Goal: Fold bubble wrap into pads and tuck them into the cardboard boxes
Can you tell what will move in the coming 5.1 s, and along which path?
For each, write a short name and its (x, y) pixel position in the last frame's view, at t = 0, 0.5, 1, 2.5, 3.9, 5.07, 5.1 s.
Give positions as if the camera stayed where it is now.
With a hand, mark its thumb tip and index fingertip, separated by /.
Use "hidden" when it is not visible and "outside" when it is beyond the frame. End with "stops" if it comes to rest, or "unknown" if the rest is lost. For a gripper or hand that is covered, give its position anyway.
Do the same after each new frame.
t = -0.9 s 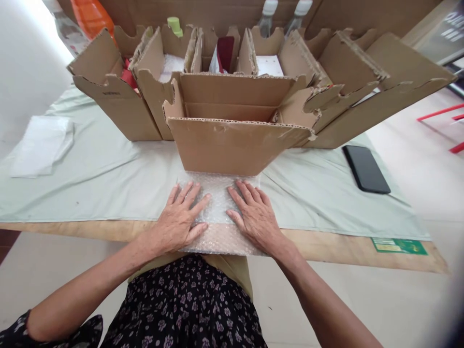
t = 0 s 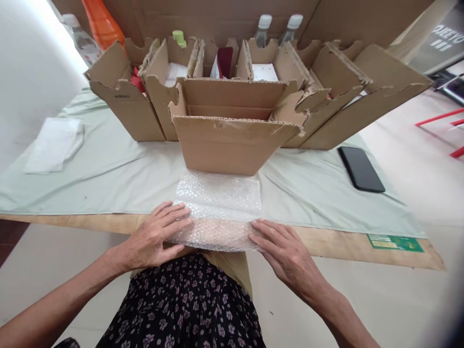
clear bubble wrap sheet: (218, 214) (218, 207) (220, 207) (165, 184) (167, 183) (160, 200) (161, 201)
left hand: (180, 239)/(193, 220) (177, 212)/(179, 215) (181, 201)/(175, 199) (156, 210)/(155, 187) (154, 210)/(162, 204) (154, 203)/(166, 196) (155, 203)/(167, 197)
right hand: (260, 242)/(246, 236) (271, 223)/(263, 225) (254, 202)/(256, 191) (179, 219)/(180, 203) (175, 205)/(167, 205) (172, 208)/(169, 204) (173, 207)/(173, 200)

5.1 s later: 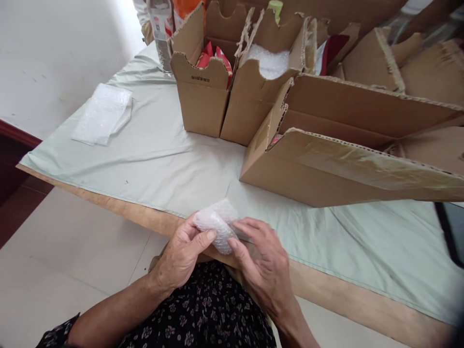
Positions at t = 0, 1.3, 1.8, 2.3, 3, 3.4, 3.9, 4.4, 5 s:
clear bubble wrap sheet: (218, 223) (412, 143) (347, 159) (350, 158) (399, 236) (352, 199) (211, 170) (167, 138) hidden
cardboard box with assorted snack packets: (347, 150) (347, 150) (347, 150) (347, 150) (401, 276) (358, 244) (167, 164) (135, 120) (144, 79)
left hand: (217, 229)/(222, 217) (237, 203)/(247, 200) (238, 204)/(248, 201) (228, 199)/(233, 175) (277, 272)/(266, 227) (248, 248)/(237, 211) (128, 160)/(130, 146) (119, 136)/(125, 132) (152, 121)/(144, 107)
right hand: (236, 238)/(232, 226) (444, 138)/(456, 145) (363, 159)/(358, 169) (458, 232)/outside (394, 310)/(401, 305) (353, 278)/(351, 262) (195, 256)/(218, 200) (187, 199)/(179, 185) (199, 183)/(193, 167)

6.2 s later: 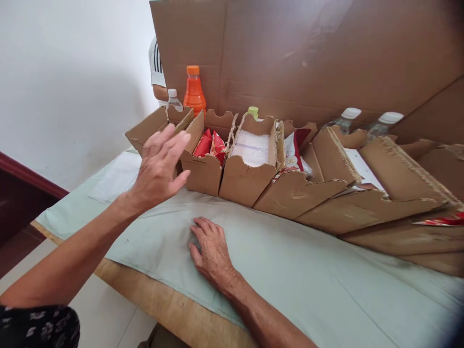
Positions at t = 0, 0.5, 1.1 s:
cardboard box with red packets: (207, 153) (199, 153) (196, 149)
left hand: (185, 173)/(192, 142) (183, 159)/(188, 162) (237, 171)/(236, 170)

